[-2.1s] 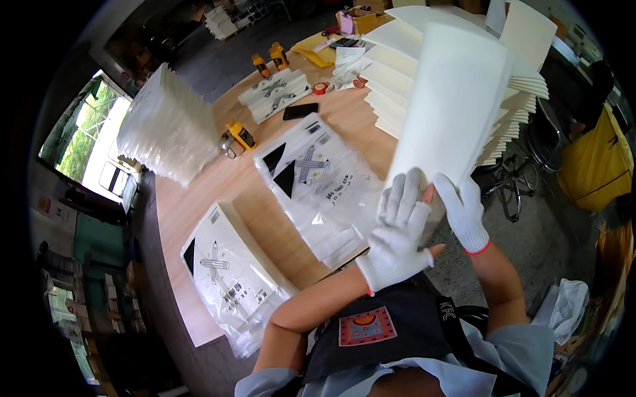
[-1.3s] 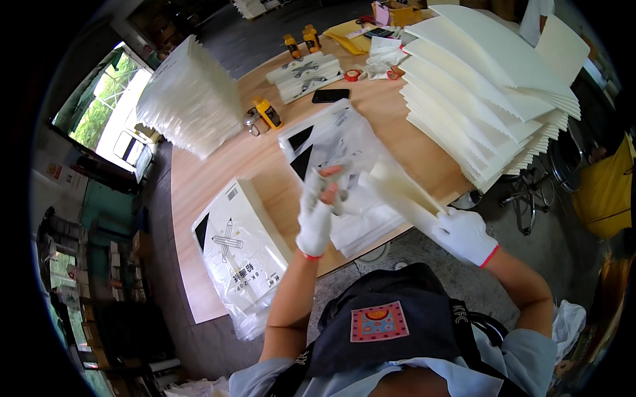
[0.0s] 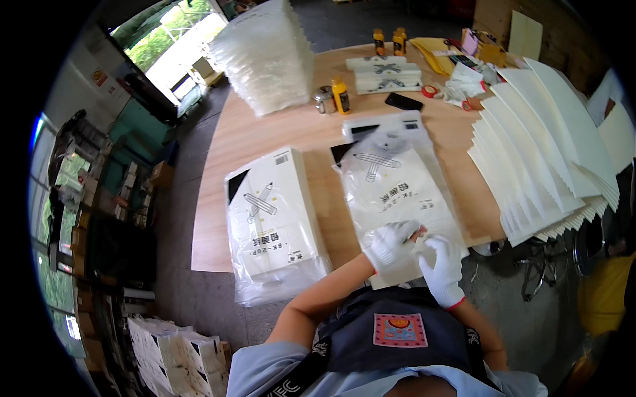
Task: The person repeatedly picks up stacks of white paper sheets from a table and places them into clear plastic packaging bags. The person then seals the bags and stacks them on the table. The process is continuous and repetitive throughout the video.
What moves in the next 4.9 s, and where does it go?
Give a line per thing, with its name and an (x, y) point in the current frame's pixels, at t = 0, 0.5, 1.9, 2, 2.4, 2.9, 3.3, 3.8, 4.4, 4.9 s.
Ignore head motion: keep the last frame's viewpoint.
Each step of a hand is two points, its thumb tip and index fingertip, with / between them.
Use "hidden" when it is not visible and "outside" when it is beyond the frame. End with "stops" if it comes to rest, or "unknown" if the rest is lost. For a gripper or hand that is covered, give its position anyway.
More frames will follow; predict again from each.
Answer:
stack of white paper sheets: (399, 213) (407, 233) (396, 206) (405, 207) (399, 208) (261, 202) (262, 215) (275, 207) stops
clear printed plastic bag: (393, 194) (405, 211) (399, 218) (402, 217) (399, 218) (264, 217) (265, 227) (276, 222) stops
clear printed plastic bag: hidden hidden (393, 130) (393, 130) (393, 130) (393, 130) (393, 130) (393, 130) (404, 182) (404, 184)
left hand: (417, 239)/(425, 231) (354, 266)/(346, 265) (427, 296)/(427, 301) (404, 292)/(406, 295) (355, 267)/(359, 273) (225, 271)/(225, 267) (253, 262)/(235, 251) (327, 237)/(320, 214) (405, 211)/(403, 211) (403, 185)/(402, 187)
right hand: (423, 255)/(429, 240) (442, 269)/(448, 274) (427, 237)/(421, 236) (430, 261)/(426, 260) (442, 256)/(434, 261) (313, 238)/(317, 244) (303, 255)/(319, 227) (354, 291)/(349, 285) (414, 249)/(409, 245) (414, 200)/(411, 203)

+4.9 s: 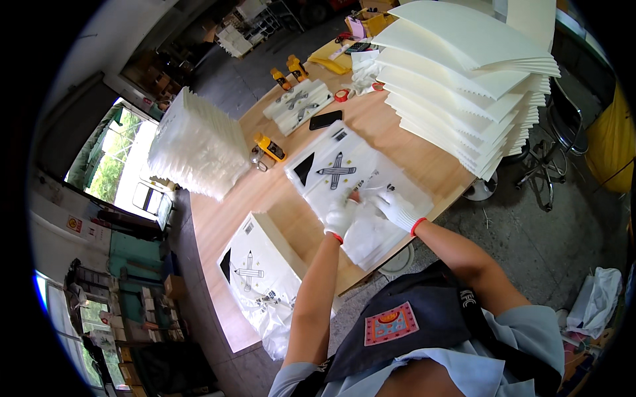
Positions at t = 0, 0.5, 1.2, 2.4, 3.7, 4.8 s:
stack of white paper sheets: (475, 38) (475, 38) (481, 34) (476, 76) (416, 199) (380, 198)
clear printed plastic bag: (353, 194) (345, 195) (376, 197) (390, 211) (338, 217) (346, 201)
left hand: (355, 194)/(356, 196) (358, 185)/(360, 179) (354, 176)/(339, 145) (418, 84)/(421, 88) (338, 209)/(323, 189) (419, 236)/(434, 224)
right hand: (369, 201)/(373, 203) (362, 208)/(365, 203) (494, 70)/(487, 58) (491, 117)/(486, 90) (455, 243)/(456, 226) (377, 217)/(367, 201)

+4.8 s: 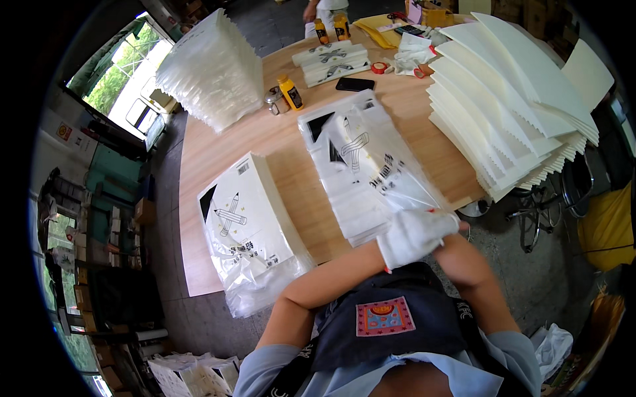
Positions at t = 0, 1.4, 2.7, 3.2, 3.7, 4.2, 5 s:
stack of white paper sheets: (390, 179) (343, 211) (363, 210) (242, 216) (219, 232) (243, 220) (243, 220)
clear printed plastic bag: (378, 171) (350, 219) (369, 219) (242, 232) (221, 247) (248, 238) (248, 238)
clear printed plastic bag: hidden (350, 132) (350, 132) (350, 132) (350, 132) (367, 162) (360, 171)
left hand: (428, 231)/(448, 225) (322, 270)/(316, 274) (360, 254)/(359, 244) (263, 277)/(250, 263) (242, 283)/(227, 272) (381, 210)/(377, 200) (352, 151)/(355, 147)
right hand: (384, 197)/(379, 177) (404, 234)/(398, 233) (438, 266)/(434, 267) (341, 230)/(335, 229) (301, 271)/(301, 268) (387, 265)/(385, 262) (391, 189)/(396, 192)

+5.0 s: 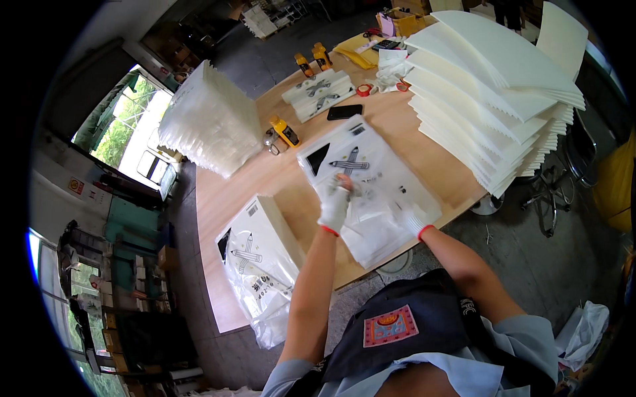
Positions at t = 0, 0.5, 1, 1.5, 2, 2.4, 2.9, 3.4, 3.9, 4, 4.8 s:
stack of white paper sheets: (507, 52) (507, 52) (507, 52) (518, 57) (522, 93) (471, 132) (456, 193) (412, 207) (385, 204) (390, 215) (376, 232)
clear printed plastic bag: (366, 194) (370, 188) (385, 201) (398, 194) (415, 202) (415, 202) (365, 192) (361, 200) (363, 193) (363, 199) (378, 238)
left hand: (353, 177)/(355, 173) (406, 205)/(414, 193) (383, 182)/(371, 151) (436, 163)/(434, 144) (475, 100)/(484, 106) (417, 149)/(416, 131) (384, 218)/(376, 192) (406, 240)/(408, 228) (418, 231)/(420, 222) (402, 237)/(405, 227) (367, 313)/(358, 310)
right hand: (398, 206)/(404, 208) (375, 202)/(376, 195) (517, 113)/(508, 97) (517, 91)/(513, 83) (517, 141)/(516, 130) (537, 145)/(520, 125) (476, 243)/(478, 231) (445, 237)/(445, 233) (406, 235)/(403, 218) (408, 245)/(406, 231) (447, 287)/(455, 289)

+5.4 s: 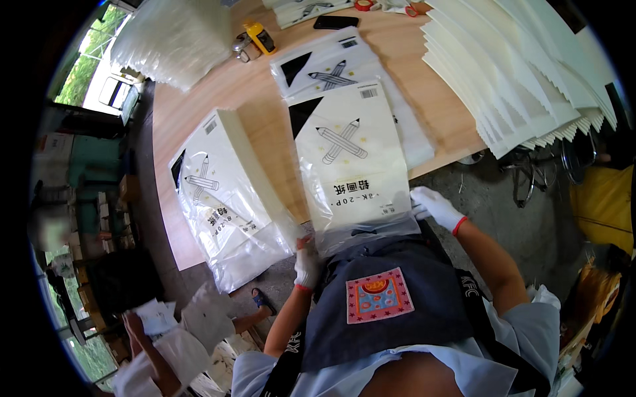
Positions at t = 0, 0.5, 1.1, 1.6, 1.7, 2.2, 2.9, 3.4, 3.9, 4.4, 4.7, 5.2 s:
stack of white paper sheets: (351, 157) (201, 190) (190, 208) (202, 204) stops
clear printed plastic bag: (353, 172) (215, 200) (199, 221) (209, 233) stops
clear printed plastic bag: (333, 67) (333, 67) (333, 67) (350, 108) (349, 105) (347, 111) (345, 125) (349, 121) (361, 127) (363, 112) (360, 111) (353, 109)
left hand: (315, 241)/(317, 241) (218, 266)/(222, 262) (233, 242)/(213, 230) (375, 162)/(369, 150) (380, 161)/(373, 149) (364, 136)/(362, 138) (366, 105)/(368, 98) (370, 128)/(366, 92) (416, 109)/(422, 74) (463, 130)/(469, 101) (464, 140)/(471, 112) (458, 151)/(471, 124)
right hand: (416, 194)/(412, 198) (310, 195)/(304, 197) (306, 242)/(309, 242) (390, 213)/(388, 216) (394, 214)/(392, 215) (390, 178)/(385, 181) (383, 140)/(382, 148) (413, 137)/(404, 123) (555, 65)/(553, 54) (562, 64)/(552, 51) stops

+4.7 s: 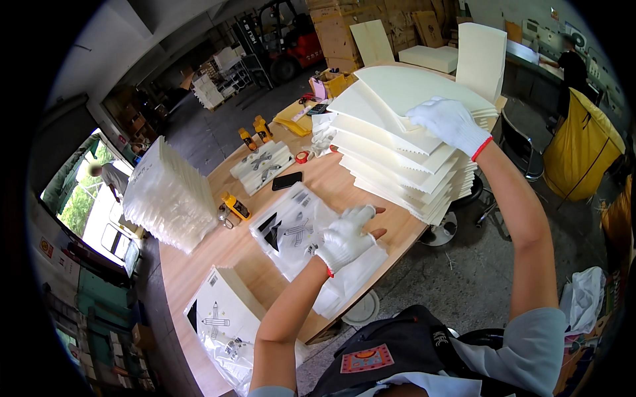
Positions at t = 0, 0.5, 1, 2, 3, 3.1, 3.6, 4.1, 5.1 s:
stack of white paper sheets: (425, 92) (422, 92) (435, 87) (409, 197) (347, 268) (348, 254) (336, 272) (337, 287) (325, 280)
clear printed plastic bag: (316, 246) (312, 246) (319, 249) (319, 249) (307, 236) (309, 230) (311, 251) (315, 251) (336, 286)
left hand: (381, 233)/(379, 211) (383, 242)/(383, 219) (383, 201)/(384, 184) (374, 277)/(352, 247) (323, 276)/(328, 273) (320, 282)/(328, 276) (337, 276)/(342, 269) (305, 310)/(303, 313) (321, 342)/(317, 349)
right hand: (424, 121)/(415, 118) (422, 120)/(414, 117) (420, 104)/(420, 98) (406, 247)/(407, 235) (349, 260)/(343, 255) (351, 250)/(343, 245) (345, 293)/(341, 279) (370, 263)/(379, 264) (384, 283)/(381, 290)

